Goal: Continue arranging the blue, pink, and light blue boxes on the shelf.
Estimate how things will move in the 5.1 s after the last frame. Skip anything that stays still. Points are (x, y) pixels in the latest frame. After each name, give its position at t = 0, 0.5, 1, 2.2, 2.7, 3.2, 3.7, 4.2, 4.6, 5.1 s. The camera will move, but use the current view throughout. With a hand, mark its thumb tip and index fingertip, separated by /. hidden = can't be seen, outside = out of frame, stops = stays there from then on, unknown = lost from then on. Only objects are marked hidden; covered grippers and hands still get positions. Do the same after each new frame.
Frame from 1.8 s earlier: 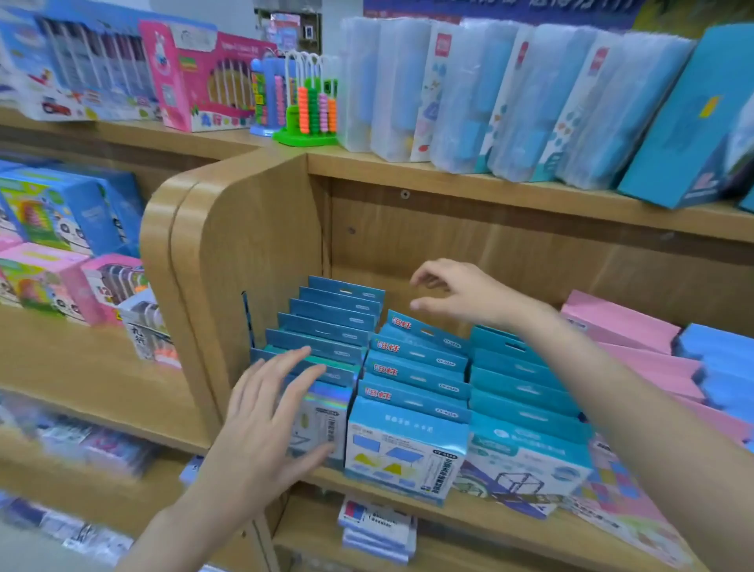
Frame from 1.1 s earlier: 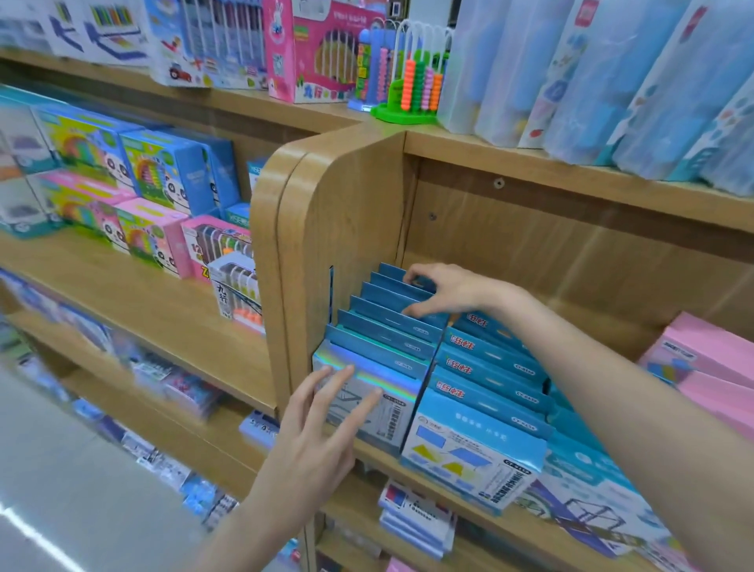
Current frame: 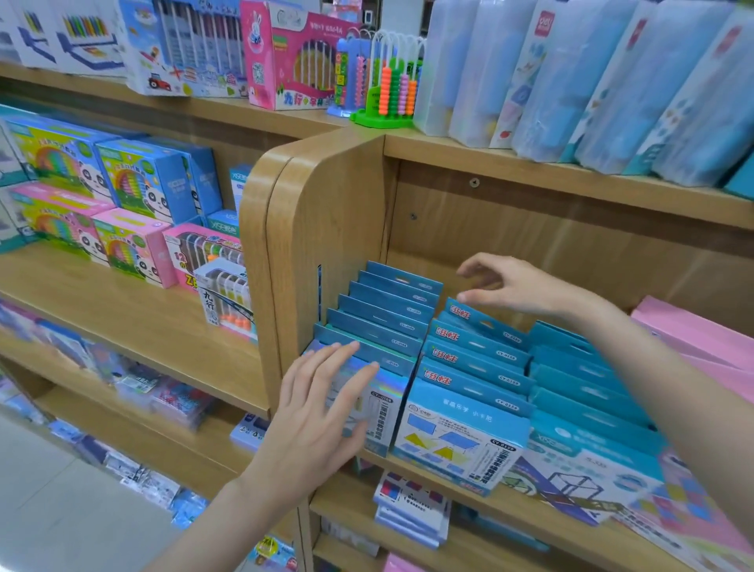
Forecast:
teal and white box with cube picture: (583, 478) (583, 478) (583, 478) (583, 478) (583, 478) (583, 478) (567, 466) (561, 471) stops
left hand: (368, 415)/(371, 361) (437, 435)/(441, 369) (437, 432)/(441, 363) (387, 425)/(409, 350) (387, 424)/(407, 348) (419, 429)/(416, 347) (498, 476)/(511, 366) (489, 473)/(505, 369) (532, 483)/(528, 370) (551, 465)/(524, 409)
right hand: (453, 298)/(453, 276) (481, 326)/(475, 328) (488, 324)/(489, 320) (457, 442)/(458, 375) (456, 428)/(458, 372) (508, 423)/(511, 364) (561, 467)/(560, 357) (559, 477)/(545, 365) (615, 383)/(603, 335) (585, 374)/(579, 375)

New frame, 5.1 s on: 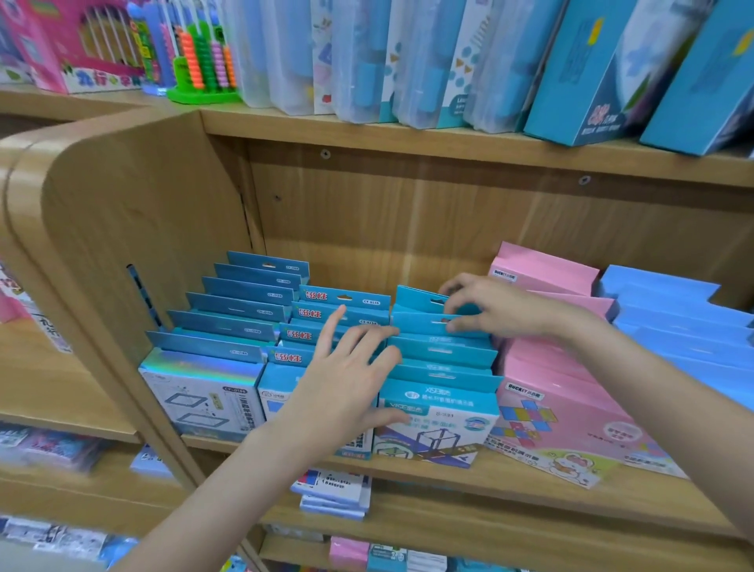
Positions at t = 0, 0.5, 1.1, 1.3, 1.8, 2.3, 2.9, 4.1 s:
teal Deli box with cube picture: (434, 303) (437, 303) (438, 305) (436, 308) (425, 299) (434, 299) (428, 318) (426, 284)
left hand: (410, 418)/(386, 371) (415, 414)/(389, 364) (415, 412)/(395, 364) (416, 409)/(399, 367) (417, 414)/(395, 373) (400, 302)/(400, 289) (392, 269)/(385, 280) (379, 279)/(389, 266)
right hand: (442, 325)/(441, 328) (438, 306)/(430, 307) (438, 306)/(433, 301) (437, 306)/(432, 304) (438, 311)/(437, 310) (444, 283)/(438, 285) (430, 305)/(440, 304) (450, 277)/(451, 246)

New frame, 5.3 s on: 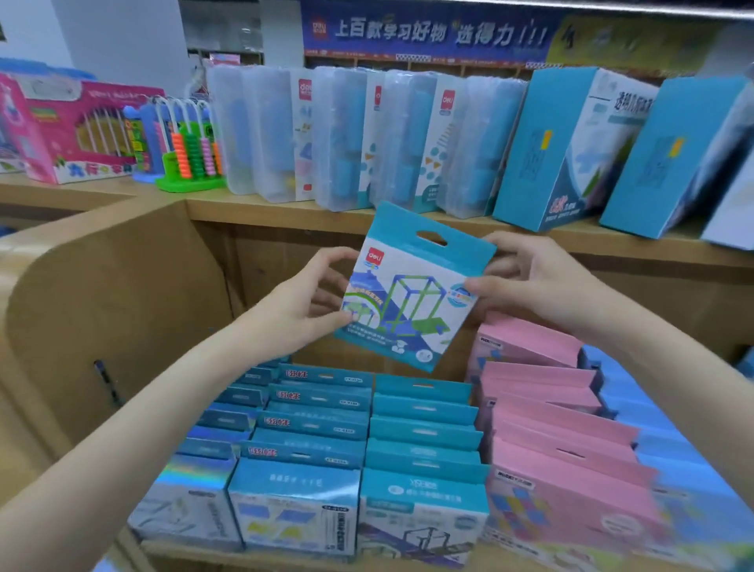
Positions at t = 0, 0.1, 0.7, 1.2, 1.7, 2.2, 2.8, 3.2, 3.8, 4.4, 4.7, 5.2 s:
teal Deli box with cube picture: (412, 290) (433, 288) (414, 370) stops
teal and white box with cube picture: (421, 519) (421, 519) (421, 519) (421, 519) (421, 519) (424, 515) (423, 529) (427, 538) stops
left hand: (358, 314)/(364, 256) (365, 331)/(372, 275) (368, 374)/(379, 350) (366, 379)/(377, 361) (350, 485)/(358, 456) (348, 518)/(356, 469) (350, 515)/(357, 470) (384, 523)/(378, 454) (393, 527)/(388, 452) (398, 537)/(390, 440) (402, 538)/(382, 432) (435, 529)/(415, 404)
right hand: (461, 288)/(457, 263) (471, 295)/(472, 265) (435, 371)/(429, 370) (434, 372)/(427, 374) (451, 422)/(437, 414) (430, 470)/(415, 450) (430, 472)/(417, 448) (447, 458)/(438, 435) (434, 440)/(424, 441) (439, 406)/(419, 403) (433, 417)/(420, 408) (434, 395)/(431, 384)

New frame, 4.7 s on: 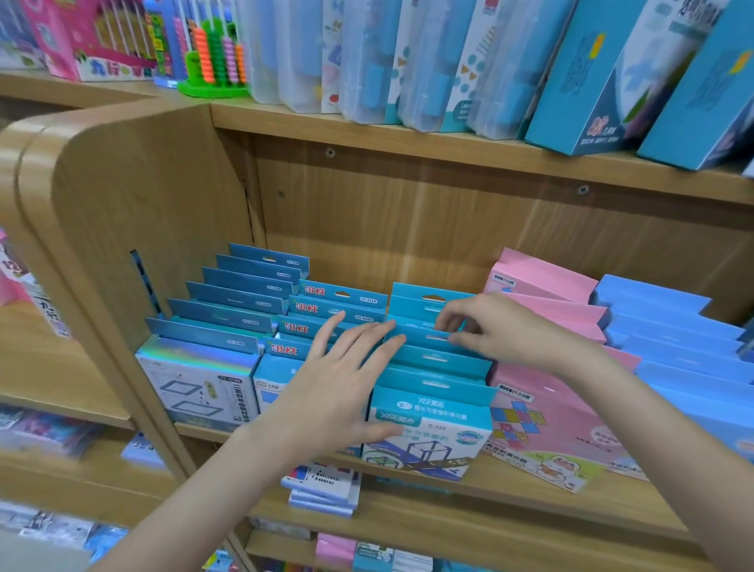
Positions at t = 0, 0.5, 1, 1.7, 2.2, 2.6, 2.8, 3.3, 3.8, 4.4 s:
pink box with colorful tiles: (554, 434) (554, 434) (554, 434) (554, 434) (553, 433) (553, 449) (548, 446) (550, 448) (571, 444) (571, 444)
pink box with colorful tiles: (556, 316) (556, 316) (556, 316) (556, 316) (556, 316) (556, 316) (556, 316) (556, 316) (559, 324) (545, 338)
left hand: (407, 429)/(393, 345) (437, 424)/(427, 321) (436, 424)/(432, 328) (456, 451)/(441, 354) (465, 435)/(498, 344) (463, 431)/(496, 343) (447, 452)/(477, 353) (436, 459)/(458, 366) (534, 422)/(510, 331) (526, 431)/(513, 336)
right hand: (443, 335)/(431, 328) (444, 319)/(442, 311) (437, 318)/(445, 321) (547, 362)/(539, 331) (536, 420)/(530, 342) (552, 464)/(537, 381) (546, 461)/(535, 378) (544, 458)/(535, 377) (567, 339)/(566, 302) (542, 352)/(520, 327)

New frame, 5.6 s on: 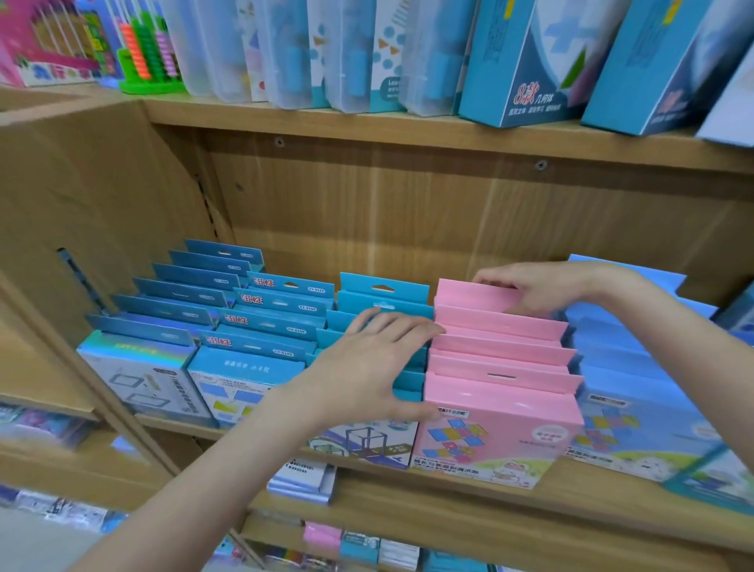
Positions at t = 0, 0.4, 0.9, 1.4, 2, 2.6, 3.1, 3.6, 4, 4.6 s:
light blue box with colorful tiles: (636, 430) (636, 430) (636, 430) (636, 430) (636, 430) (644, 426) (660, 447) (657, 462) (648, 457) (647, 459)
light blue box with colorful tiles: (630, 271) (630, 271) (630, 271) (637, 275) (643, 279) (644, 292) (636, 304) (621, 303) stops
left hand: (449, 411)/(451, 318) (440, 424)/(450, 315) (434, 424)/(433, 318) (436, 377)/(428, 325) (656, 424)/(617, 338) (602, 418)/(598, 361) (611, 443)/(606, 385) (627, 446)/(607, 378) (600, 456)/(613, 375) (602, 454)/(612, 370)
right hand: (496, 316)/(474, 307) (483, 295)/(470, 300) (472, 293)/(465, 309) (539, 269)/(531, 273) (641, 294)/(626, 264) (620, 310)/(614, 307) (616, 323)/(605, 318) (614, 326)/(601, 313) (643, 297)/(623, 304) (675, 285)/(646, 277)

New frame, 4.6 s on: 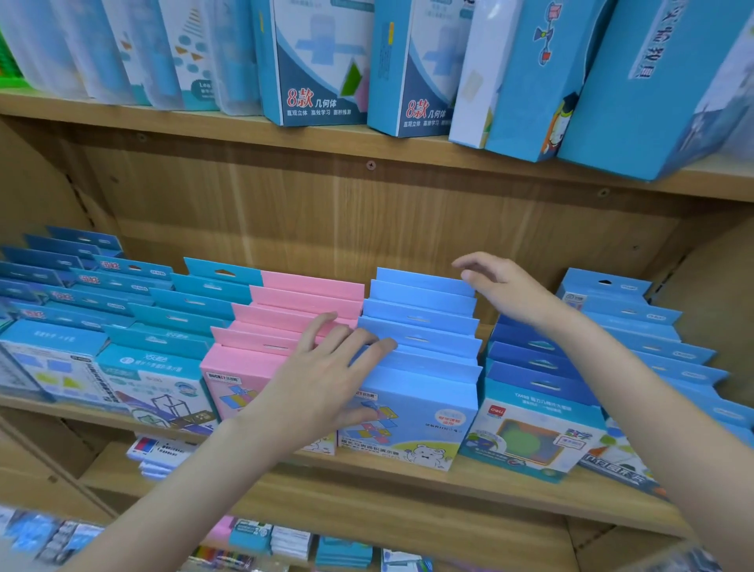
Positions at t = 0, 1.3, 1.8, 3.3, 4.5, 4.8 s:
teal box with green circle picture: (531, 433) (531, 433) (531, 433) (522, 433) (535, 453) (535, 453)
left hand: (377, 416)/(382, 340) (382, 419)/(386, 344) (381, 418)/(389, 349) (442, 431)/(457, 351) (506, 432)/(479, 343) (505, 432)/(483, 362)
right hand: (462, 270)/(448, 264) (435, 363)/(438, 288) (447, 348)/(440, 304) (537, 439)/(521, 350) (547, 374)/(526, 347) (548, 326)/(533, 312)

